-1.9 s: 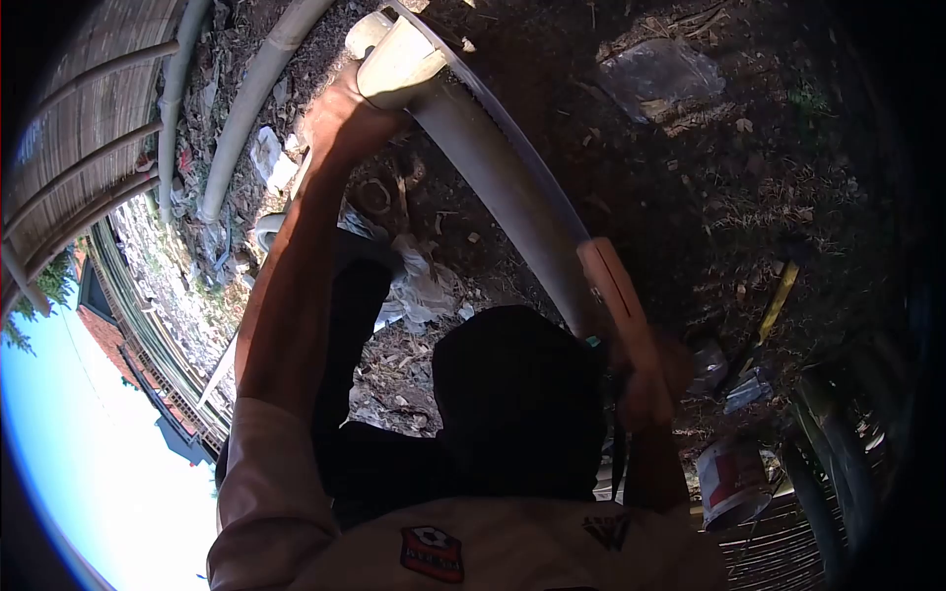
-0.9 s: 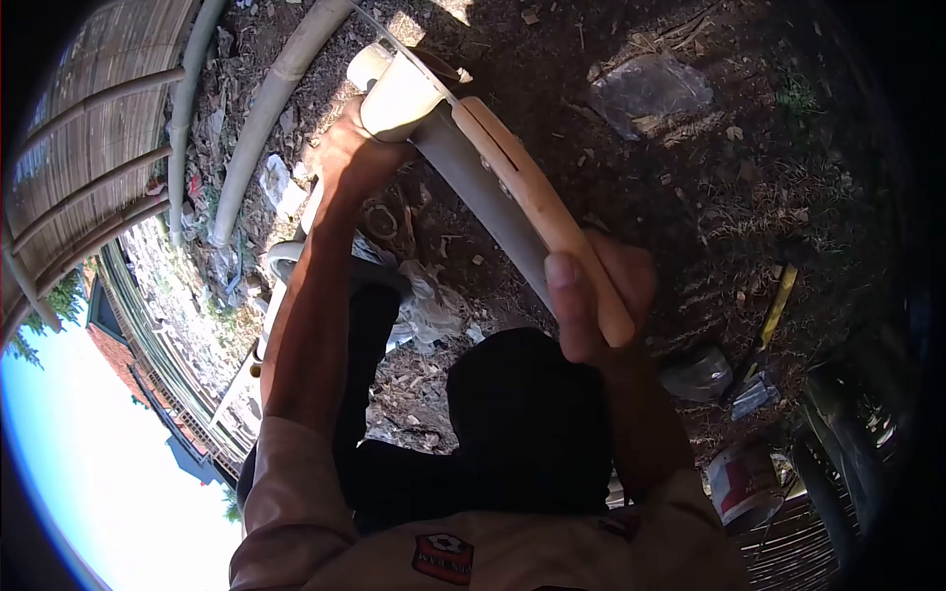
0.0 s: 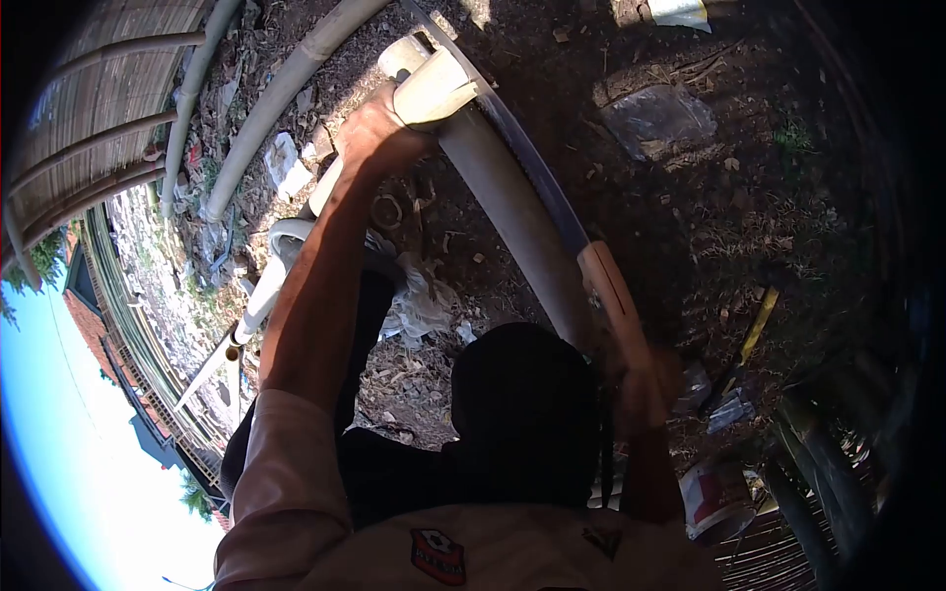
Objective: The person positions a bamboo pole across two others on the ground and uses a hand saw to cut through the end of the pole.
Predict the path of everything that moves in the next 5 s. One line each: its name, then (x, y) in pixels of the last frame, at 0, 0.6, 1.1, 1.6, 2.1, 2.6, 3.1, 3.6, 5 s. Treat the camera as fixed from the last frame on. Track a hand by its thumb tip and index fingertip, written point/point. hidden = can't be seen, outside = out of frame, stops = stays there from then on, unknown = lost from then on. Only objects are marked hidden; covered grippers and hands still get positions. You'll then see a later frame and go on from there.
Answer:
hand saw with blue blade and wooden handle: (559, 207) (772, 266) (750, 220) (771, 233) (744, 239) (757, 272) (574, 188) (565, 196) (612, 229)
long pale bamboo pole: (325, 192) (281, 245) (306, 203) (315, 185) (313, 188) (412, 105) (311, 193) (312, 193) (316, 202)
left hand: (439, 135)/(404, 104) (428, 148)/(413, 94) (420, 138)/(391, 104) (401, 133)/(390, 98) (427, 135)/(400, 95) (433, 146)/(410, 104) (430, 146)/(412, 105) (427, 144)/(407, 107) (441, 152)/(430, 124)
right hand: (621, 372)/(618, 363) (725, 416)/(743, 414) (691, 366)/(701, 348) (695, 372)/(706, 364) (688, 363)/(692, 354) (694, 417)/(713, 398) (685, 411)/(632, 374) (678, 412)/(633, 371) (675, 436)/(664, 398)

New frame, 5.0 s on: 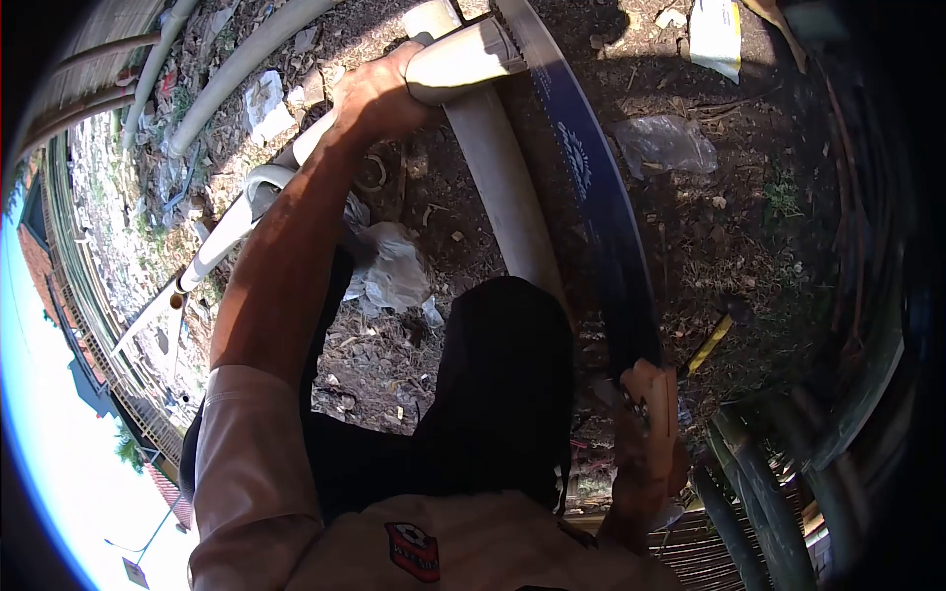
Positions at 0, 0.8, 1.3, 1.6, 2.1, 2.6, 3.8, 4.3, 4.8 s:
hand saw with blue blade and wooden handle: (612, 244) (581, 233) (582, 225) (564, 150) (549, 143) (544, 125) (546, 100) (524, 102) (561, 163)
long pale bamboo pole: (300, 152) (291, 155) (284, 153) (291, 141) (338, 121) (338, 117) (260, 177) (318, 118) (291, 152)
left hand: (444, 124)/(437, 92) (435, 112)/(423, 64) (427, 115)/(409, 51) (369, 123)/(334, 73) (353, 155)/(360, 102) (367, 148)/(367, 99) (477, 36)/(449, 13) (473, 34)/(453, 22) (499, 68)/(443, 42)
right hand: (645, 439)/(632, 402) (614, 435)/(614, 380) (612, 420)/(611, 373) (599, 355)/(597, 305) (586, 359)/(603, 309) (577, 339)/(590, 297) (616, 325)/(584, 295) (587, 318)/(585, 297) (590, 363)/(582, 326)

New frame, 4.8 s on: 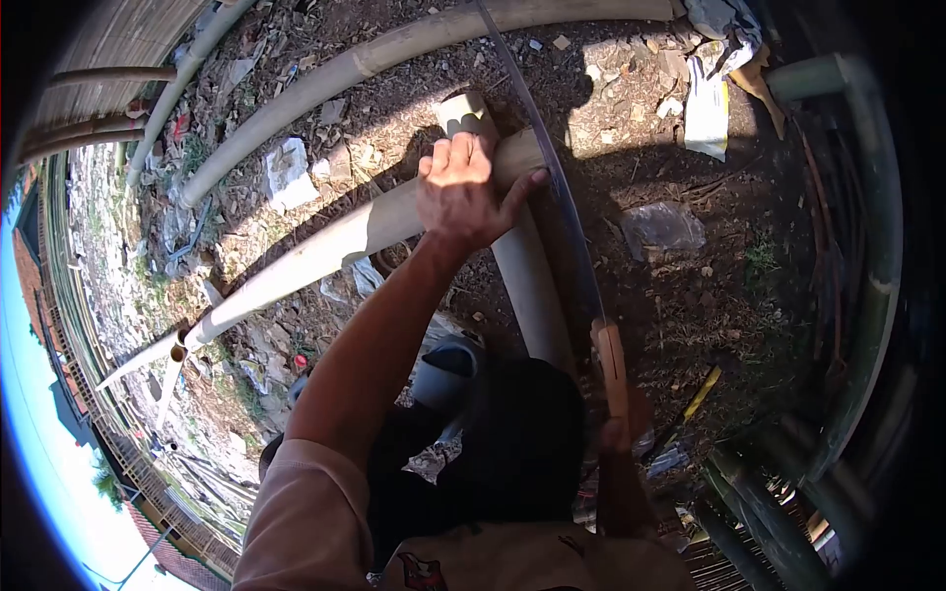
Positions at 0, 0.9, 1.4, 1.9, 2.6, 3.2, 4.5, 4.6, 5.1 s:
hand saw with blue blade and wooden handle: (581, 259) (575, 226) (574, 215) (597, 292) (602, 242) (605, 240) (621, 275) (615, 247) (572, 191)
long pale bamboo pole: (343, 241) (348, 225) (354, 212) (346, 220) (343, 221) (343, 214) stops
left hand: (537, 179)/(485, 146) (513, 142)/(488, 125) (507, 137)/(487, 118) (528, 138)/(486, 127) (517, 134)/(470, 150) (473, 196)/(449, 146) (470, 177)/(454, 153) (466, 193)/(453, 169) (473, 194)/(465, 185)
right hand: (610, 424)/(599, 394) (618, 392)/(604, 376) (624, 398)/(606, 379) (644, 482)/(628, 453) (659, 415)/(636, 392) (671, 412)/(635, 396) (677, 439)/(638, 426) (685, 416)/(636, 409) (653, 289)/(609, 298)

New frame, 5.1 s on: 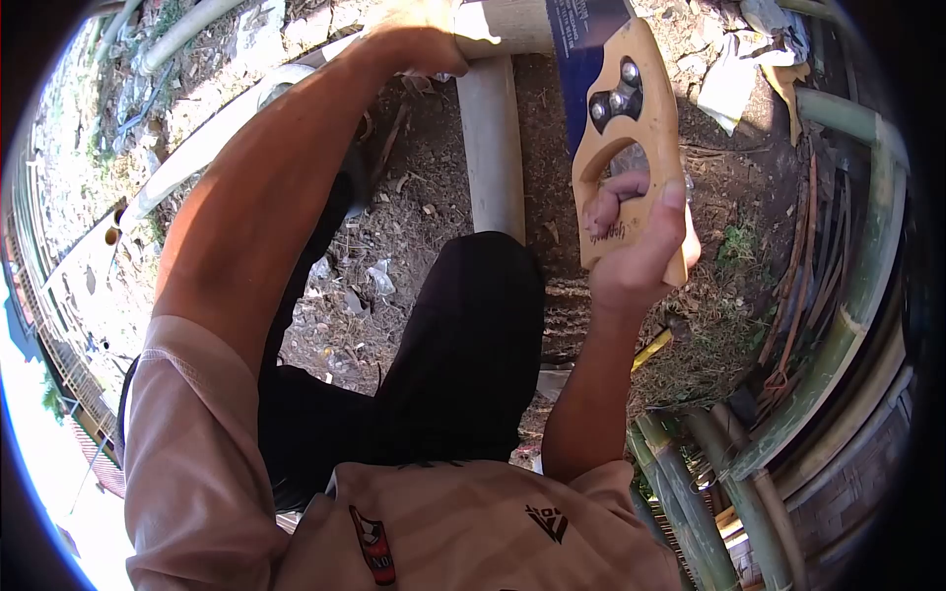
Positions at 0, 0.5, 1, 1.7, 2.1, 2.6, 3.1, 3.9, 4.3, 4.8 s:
hand saw with blue blade and wooden handle: (594, 66) (611, 204) (600, 104) (604, 149) (601, 115) (598, 123) (586, 223) (593, 169) (594, 112) (564, 43)
left hand: (459, 71)/(452, 64) (458, 71)/(449, 58) (461, 70)/(442, 61) (460, 73)/(442, 67) (460, 69)/(450, 44) (455, 73)/(451, 65) (461, 69)/(450, 37) (462, 67)/(445, 40) (463, 66)/(454, 38) (458, 67)/(453, 28)
right hand: (667, 199)/(603, 201) (645, 384)/(587, 363) (646, 284)/(593, 272) (636, 335)/(587, 314) (647, 297)/(595, 282) (626, 294)/(584, 272) (597, 390)/(555, 363) (610, 369)/(564, 340) (639, 294)/(578, 282) (623, 205)/(573, 212)

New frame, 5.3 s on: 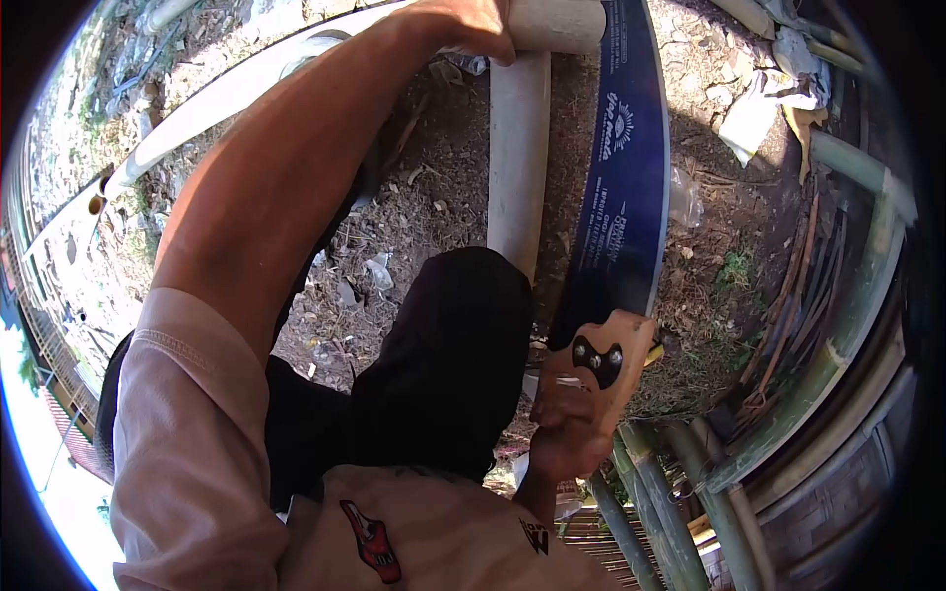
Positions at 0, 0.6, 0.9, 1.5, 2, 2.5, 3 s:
hand saw with blue blade and wooden handle: (621, 222) (634, 48) (632, 46) (621, 176) (623, 153) (660, 182) (755, 254)
long pale bamboo pole: (318, 38) (318, 36) (312, 38) (322, 34) (327, 32) (338, 36) (337, 62)
left hand: (508, 53)/(501, 6) (500, 51)/(498, 6) (504, 49)/(503, 7) (510, 45)/outside (501, 55)/(503, 8) (497, 50)/(497, 8) (489, 60)/(505, 30)
right hand: (621, 409)/(572, 367) (681, 169)/(619, 170) (664, 235)/(603, 231) (621, 379)/(572, 344) (628, 363)/(569, 336) (657, 431)/(613, 386) (693, 502)/(665, 443)

